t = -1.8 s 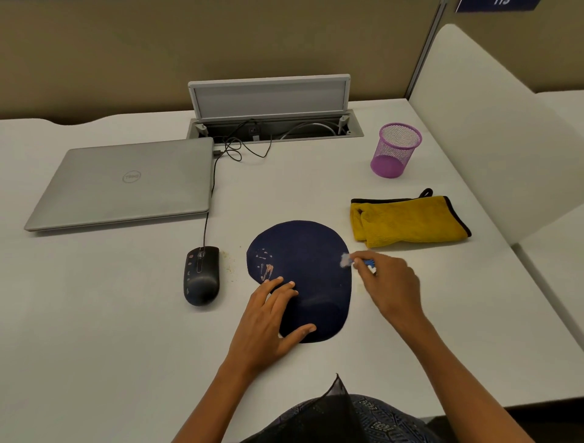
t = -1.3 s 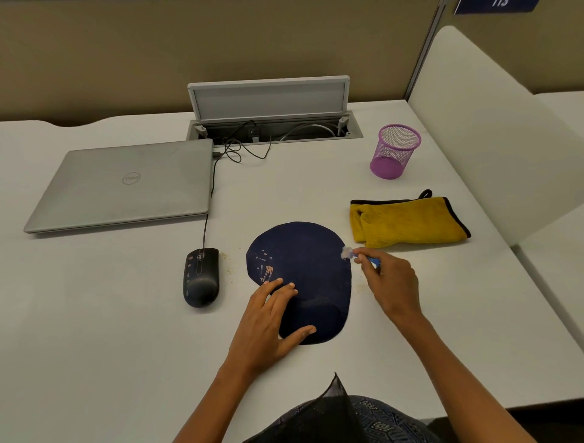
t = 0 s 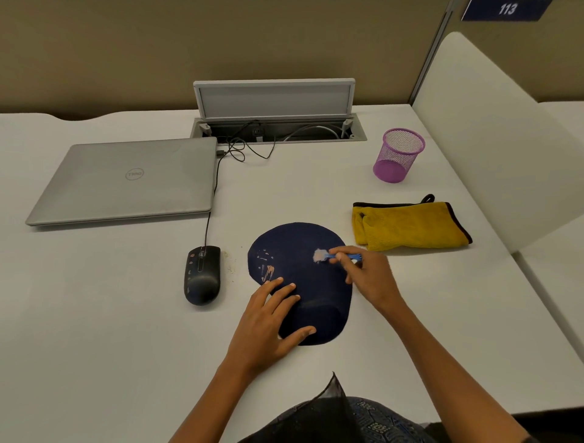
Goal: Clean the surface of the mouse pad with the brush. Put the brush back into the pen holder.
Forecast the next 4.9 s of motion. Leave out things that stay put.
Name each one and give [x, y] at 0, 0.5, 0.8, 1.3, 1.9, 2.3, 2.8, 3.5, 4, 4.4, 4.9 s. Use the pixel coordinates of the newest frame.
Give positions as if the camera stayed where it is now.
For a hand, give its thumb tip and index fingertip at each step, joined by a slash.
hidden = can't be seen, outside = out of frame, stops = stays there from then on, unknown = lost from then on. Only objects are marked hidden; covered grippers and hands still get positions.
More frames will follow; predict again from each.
small blue brush: [336, 258] [305, 242] [351, 253] [353, 256] [350, 273] [381, 265] [377, 263] [371, 242] [406, 176] [416, 146] [394, 156]
left hand: [312, 324]/[297, 296] [311, 324]/[297, 296] [312, 324]/[297, 296] [312, 324]/[298, 296] [312, 323]/[298, 295] [313, 323]/[298, 297] [321, 311]/[304, 289] [343, 295]/[324, 278] [343, 276]/[325, 262] [345, 274]/[327, 265] [334, 275]/[320, 262]
right hand: [338, 253]/[331, 248] [303, 235]/[300, 237] [348, 243]/[346, 253] [351, 249]/[346, 253] [348, 268]/[345, 269] [378, 258]/[374, 258] [373, 252]/[371, 262] [370, 237]/[367, 234] [410, 170]/[403, 168] [418, 137]/[418, 137] [382, 239]/[374, 218]

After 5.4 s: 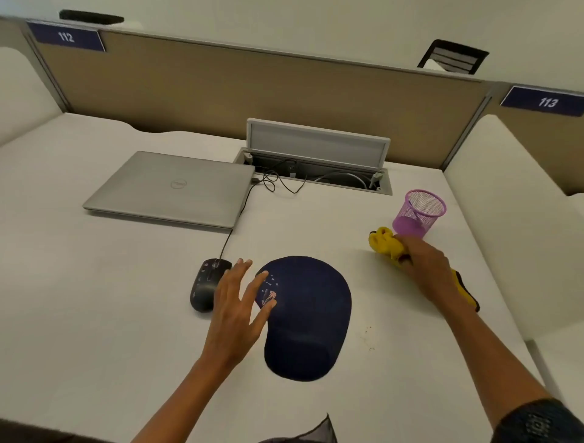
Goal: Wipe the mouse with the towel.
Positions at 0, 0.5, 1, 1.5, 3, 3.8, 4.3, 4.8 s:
yellow towel with black trim: [415, 265] [345, 185] [323, 244] [305, 269] [217, 248] [213, 260] [222, 250] [220, 254]
left hand: [274, 299]/[263, 270] [230, 300]/[188, 271] [212, 300]/[175, 276] [206, 302]/[179, 277] [218, 297]/[191, 290] stops
right hand: [397, 253]/[394, 240] [354, 151]/[356, 136] [339, 216]/[345, 208] [324, 267]/[308, 265] [213, 261]/[210, 232] [223, 271]/[197, 262] [222, 263]/[211, 244] [228, 265]/[217, 253]

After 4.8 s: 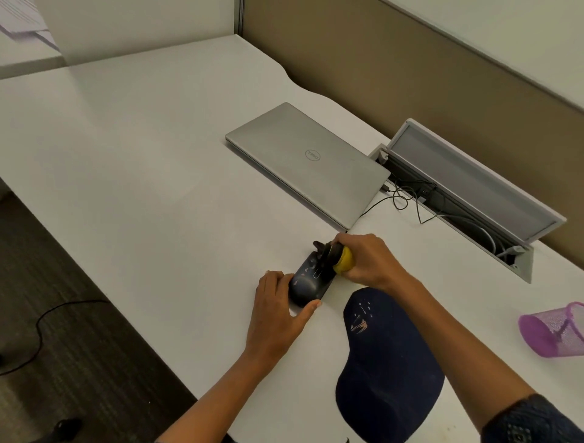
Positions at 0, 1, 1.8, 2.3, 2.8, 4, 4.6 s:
yellow towel with black trim: [338, 257] [334, 260] [324, 275] [320, 264] [350, 250] [338, 246] [323, 293]
black wired mouse: [312, 279] [311, 281] [304, 287] [310, 283] [315, 279] [321, 279] [324, 275]
left hand: [320, 301]/[297, 278] [319, 299]/[297, 278] [319, 302]/[294, 280] [321, 301]/[297, 279] [324, 304]/[297, 285] [318, 306]/[318, 228] [308, 286]/[299, 229]
right hand: [339, 272]/[335, 254] [337, 275]/[329, 256] [329, 305]/[309, 282] [322, 282]/[312, 260] [346, 267]/[339, 244] [335, 257]/[339, 236] [308, 301]/[306, 270]

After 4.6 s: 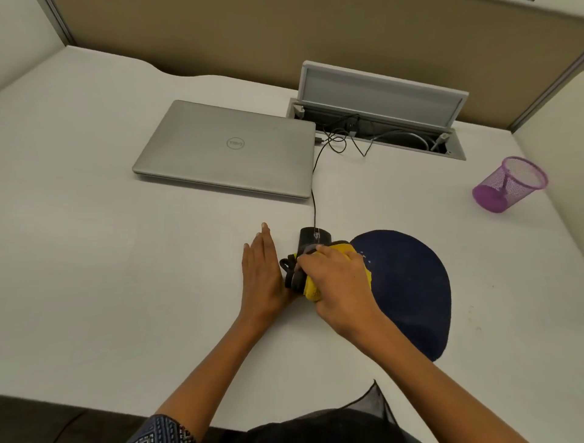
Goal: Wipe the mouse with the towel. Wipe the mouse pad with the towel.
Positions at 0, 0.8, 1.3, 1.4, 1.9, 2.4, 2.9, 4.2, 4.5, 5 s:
yellow towel with black trim: [324, 271] [382, 230] [330, 230] [334, 241] [413, 246] [390, 258] [385, 268] [387, 242] [396, 262] [381, 247]
left hand: [306, 272]/[267, 226] [313, 283]/[297, 228] [320, 275]/[301, 230] [320, 275]/[303, 228] [322, 277]/[300, 229] [411, 355]/[417, 327] [413, 351]/[418, 320] [411, 355]/[415, 322] stops
right hand: [315, 287]/[297, 261] [362, 232]/[366, 198] [316, 233]/[320, 199] [318, 239]/[323, 206] [405, 237]/[420, 202] [390, 268]/[377, 249] [390, 286]/[366, 268] [391, 258]/[360, 244] [405, 279]/[372, 269] [382, 262]/[352, 247]

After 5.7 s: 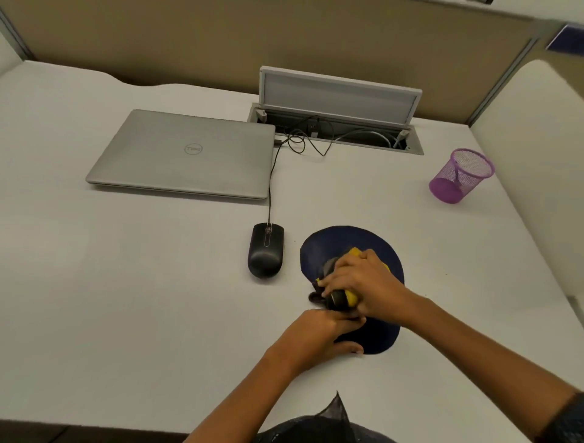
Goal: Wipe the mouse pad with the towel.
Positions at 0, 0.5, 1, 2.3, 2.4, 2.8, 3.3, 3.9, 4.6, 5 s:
yellow towel with black trim: [347, 281] [348, 278] [333, 242] [352, 269] [347, 252] [327, 268] [348, 256] [337, 276] [322, 240] [326, 241]
right hand: [344, 298]/[318, 286] [348, 296]/[322, 281] [326, 270]/[321, 229] [354, 277]/[334, 270] [343, 254]/[331, 245] [327, 268]/[314, 259] [319, 261]/[309, 232] [333, 271]/[308, 262] [326, 258]/[317, 250] [328, 255]/[319, 247]

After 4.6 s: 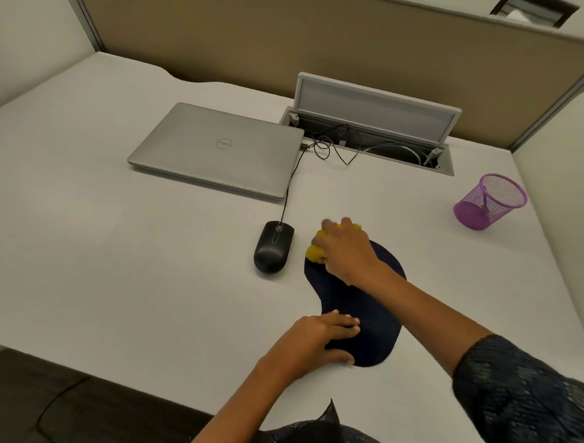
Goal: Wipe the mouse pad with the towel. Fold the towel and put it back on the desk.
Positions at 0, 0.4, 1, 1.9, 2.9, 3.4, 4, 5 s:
yellow towel with black trim: [328, 246] [332, 248] [380, 222] [360, 244] [369, 257] [459, 258] [500, 226] [495, 261]
left hand: [354, 356]/[359, 324] [354, 357]/[359, 323] [346, 344]/[331, 286] [352, 344]/[318, 289] [352, 344]/[310, 275] [383, 316]/[353, 244] [486, 230]/[494, 204] [406, 273]/[413, 252]
right hand: [330, 264]/[322, 255] [332, 261]/[324, 252] [358, 230]/[358, 186] [362, 252]/[342, 224] [380, 262]/[352, 244] [450, 252]/[463, 218] [517, 242]/[512, 216] [446, 272]/[443, 250]

